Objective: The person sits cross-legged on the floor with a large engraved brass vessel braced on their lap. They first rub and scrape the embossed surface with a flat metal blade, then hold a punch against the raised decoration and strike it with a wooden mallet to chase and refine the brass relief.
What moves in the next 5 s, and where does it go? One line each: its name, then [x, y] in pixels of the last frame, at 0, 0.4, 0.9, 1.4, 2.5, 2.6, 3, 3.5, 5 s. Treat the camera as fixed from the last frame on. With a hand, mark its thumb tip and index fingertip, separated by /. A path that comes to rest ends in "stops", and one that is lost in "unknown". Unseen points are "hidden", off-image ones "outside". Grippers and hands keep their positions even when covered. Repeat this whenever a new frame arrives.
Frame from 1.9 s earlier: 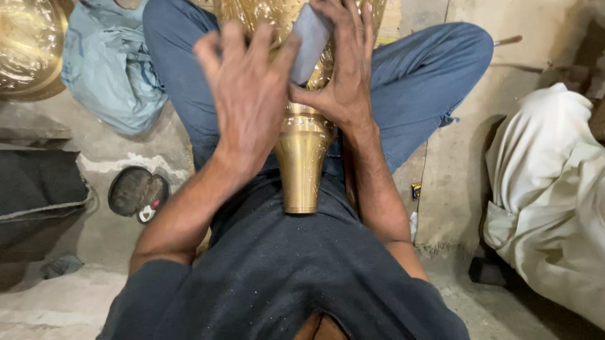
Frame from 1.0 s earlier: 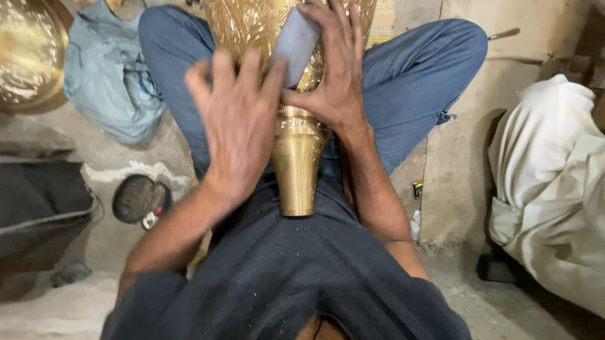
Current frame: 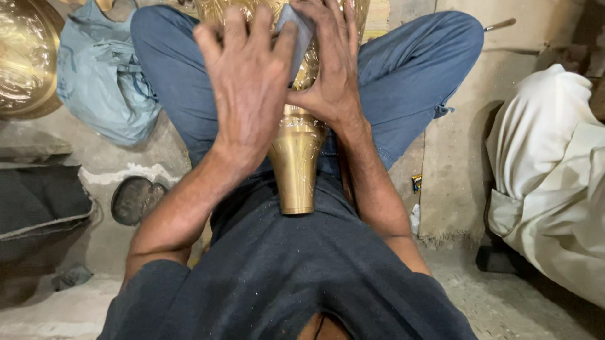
left hand: [269, 70]/[275, 46] [268, 61]/[275, 37] [272, 75]/[272, 53] [271, 58]/[274, 32] [271, 52]/[275, 30] [269, 55]/[273, 35] [283, 31]/[284, 13] [261, 92]/[261, 77] [270, 99]/[270, 86]
right hand: [266, 84]/[299, 3] [268, 86]/[299, 6] [268, 82]/[300, 3] [266, 82]/[298, 1] [268, 81]/[303, 6] [268, 83]/[301, 6] [266, 86]/outside [296, 93]/[304, 54] [291, 92]/[289, 81]

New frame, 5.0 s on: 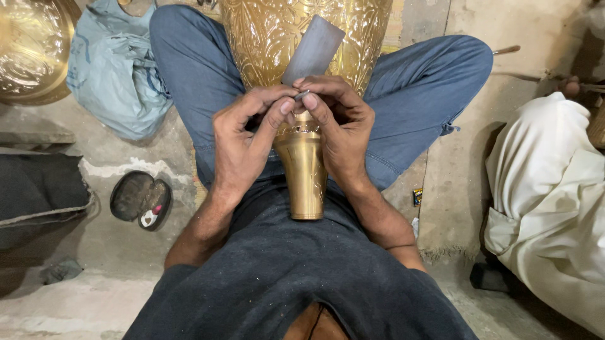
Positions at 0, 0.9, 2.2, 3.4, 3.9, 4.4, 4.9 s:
left hand: [289, 106]/[290, 93] [286, 93]/[288, 70] [292, 83]/[299, 61] [293, 75]/[299, 54] [288, 87]/[293, 67] [290, 84]/[296, 62] [295, 78]/[297, 54]
right hand: [309, 101]/[308, 91] [285, 89]/[325, 24] [284, 97]/[319, 18] [280, 94]/[317, 19] stops

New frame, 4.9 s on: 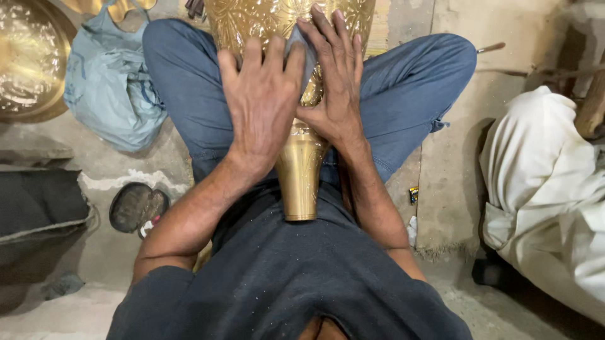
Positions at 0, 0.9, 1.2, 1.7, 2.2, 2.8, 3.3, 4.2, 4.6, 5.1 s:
flat gray rectangular sharpening slab: [302, 57] [295, 62] [297, 60] [296, 60] [304, 48] [295, 61] [299, 57] [306, 59] [233, 85] [182, 169]
left hand: [283, 83]/[283, 60] [271, 102]/[281, 68] [274, 88]/[283, 65] [278, 91]/[279, 77] [286, 82]/[285, 64] [283, 90]/[279, 69] [282, 72]/[277, 67] [291, 30]/[291, 11] [256, 94]/[222, 78] [192, 158]/[185, 165]
right hand: [273, 97]/[304, 24] [275, 93]/[305, 22] [274, 97]/[306, 23] [277, 94]/[306, 23] [275, 97]/[306, 24] [274, 94]/[305, 23] [272, 99]/[302, 24] [273, 100]/[323, 14] [274, 137]/[315, 57] [354, 167]/[382, 131]

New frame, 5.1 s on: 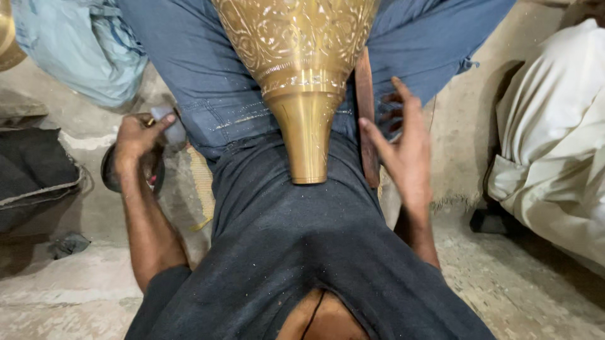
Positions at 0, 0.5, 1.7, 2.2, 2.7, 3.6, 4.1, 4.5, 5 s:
flat gray rectangular sharpening slab: [170, 126] hidden hidden [215, 150] [215, 150] hidden hidden hidden hidden
small metal punch: [150, 122] [204, 72] [333, 54] [325, 53] [361, 73] [365, 79] [357, 85] [361, 76] [360, 80]
wooden bar mallet: [367, 118] [403, 98] [406, 80] [398, 80] [399, 84] [426, 82] [408, 87] [407, 72] [410, 69]
left hand: [180, 112]/[174, 120] [220, 78]/[205, 65] [338, 79]/[338, 51] [326, 77]/[322, 57] [345, 98]/[361, 68] [348, 102]/[365, 68] [347, 105]/[368, 69] [346, 100]/[361, 66] [342, 102]/[360, 67]
right hand: [363, 121]/[397, 79] [398, 112]/[416, 85] [387, 103]/[416, 79] [385, 101]/[414, 78] [397, 107]/[416, 80] [414, 89]/[438, 89] [418, 85]/[441, 78] [413, 80]/[438, 74] [430, 84]/[445, 73]

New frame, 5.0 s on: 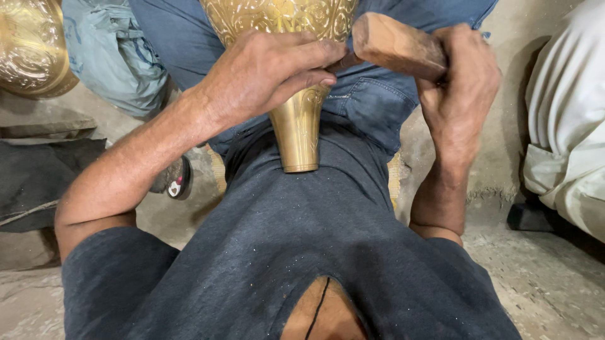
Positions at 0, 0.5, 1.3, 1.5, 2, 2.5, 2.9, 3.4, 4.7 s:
small metal punch: [344, 62] [344, 59] [342, 56] [336, 64] [339, 56] [336, 58] [329, 62] [333, 56] [325, 58]
wooden bar mallet: [404, 47] [425, 42] [418, 37] [402, 45] [408, 39] [426, 31] [399, 41] [412, 32] [451, 12]
left hand: [329, 86]/[341, 49] [330, 85]/[343, 45] [329, 83]/[342, 44] [329, 88]/[340, 50] [329, 84]/[338, 47] [326, 83]/[332, 45] [322, 88]/[331, 53] [323, 83]/[328, 47] [315, 86]/[322, 46]
right hand: [430, 61]/[441, 46] [411, 55]/[438, 51] [420, 53]/[446, 39] [419, 45]/[440, 34] [419, 53]/[443, 37] [415, 51]/[437, 33] [434, 52]/[448, 26] [425, 44]/[449, 17] [421, 43]/[435, 12]

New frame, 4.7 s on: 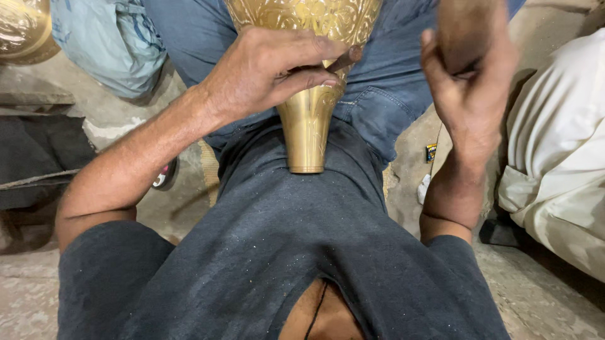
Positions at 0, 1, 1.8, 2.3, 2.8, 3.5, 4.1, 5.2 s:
small metal punch: [343, 60] [338, 60] [326, 67] [322, 67] [319, 66] [310, 67] [315, 56] [301, 68]
wooden bar mallet: [465, 33] [424, 27] [399, 39] [400, 37] [404, 32] [395, 34] [420, 7] [405, 16]
left hand: [329, 87]/[343, 48] [323, 83]/[335, 49] [324, 88]/[328, 59] [321, 89]/[326, 59] [321, 89]/[326, 59] [313, 86]/[313, 60] [307, 83]/[314, 49] [305, 86]/[302, 64]
right hand: [432, 59]/[450, 31] [436, 59]/[456, 22] [442, 58]/[450, 24] [443, 51]/[449, 15] [458, 50]/[459, 8] [440, 45]/[441, 15] [449, 45]/[455, 4] [449, 36]/outside

